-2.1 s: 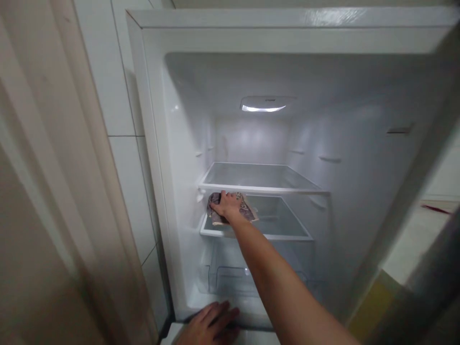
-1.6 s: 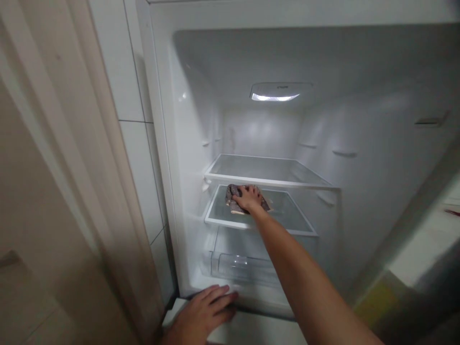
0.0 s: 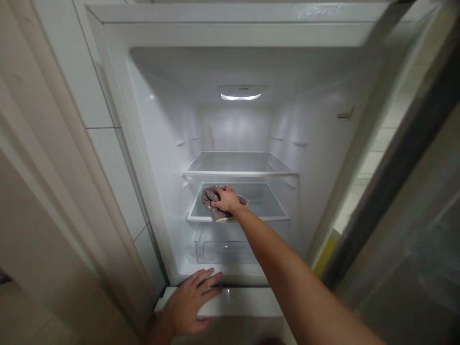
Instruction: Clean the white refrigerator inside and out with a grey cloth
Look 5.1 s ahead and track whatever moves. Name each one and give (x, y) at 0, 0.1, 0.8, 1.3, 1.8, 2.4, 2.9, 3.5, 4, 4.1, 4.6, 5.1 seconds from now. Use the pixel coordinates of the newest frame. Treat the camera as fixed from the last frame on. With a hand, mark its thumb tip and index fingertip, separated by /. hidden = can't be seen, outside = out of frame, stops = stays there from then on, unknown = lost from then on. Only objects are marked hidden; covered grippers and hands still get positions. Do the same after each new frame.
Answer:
grey cloth: (221, 204) (224, 208) (227, 208) (226, 195) (214, 199) (256, 204) (263, 192) (239, 196) stops
left hand: (204, 321)/(221, 290) (203, 317)/(222, 289) (203, 318)/(222, 289) (204, 326)/(221, 291) (204, 329)/(221, 290) (203, 312)/(221, 289) (210, 304)/(222, 290) (207, 326)/(221, 289) (204, 325)/(221, 289) (208, 325)/(221, 288) (205, 324)/(221, 289) (203, 324)/(222, 289)
right hand: (209, 204)/(213, 192) (212, 208)/(217, 195) (211, 213)/(219, 196) (214, 194)/(217, 186) (198, 199)/(201, 190) (243, 201)/(247, 192) (250, 184)/(257, 183) (226, 194)/(228, 186) stops

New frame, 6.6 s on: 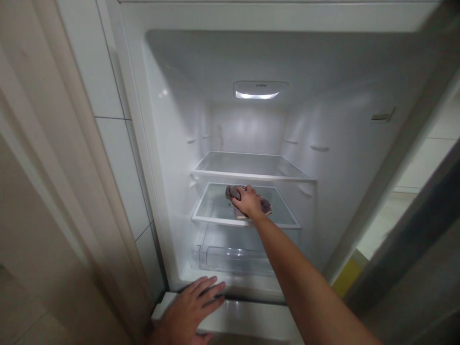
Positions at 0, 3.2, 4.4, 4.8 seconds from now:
grey cloth: (247, 202) (190, 206) hidden hidden
left hand: (204, 339)/(225, 301) (212, 305)/(224, 299) unknown
right hand: (234, 199)/(237, 191) (183, 198)/(181, 186) unknown

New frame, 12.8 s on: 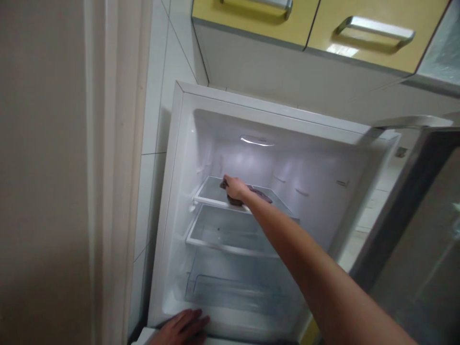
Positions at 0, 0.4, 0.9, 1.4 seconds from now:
grey cloth: (243, 194) (253, 193) (249, 193) (216, 185)
right hand: (227, 188)/(222, 183) (254, 187)/(256, 186) (238, 189)/(242, 186) (209, 184)/(212, 185)

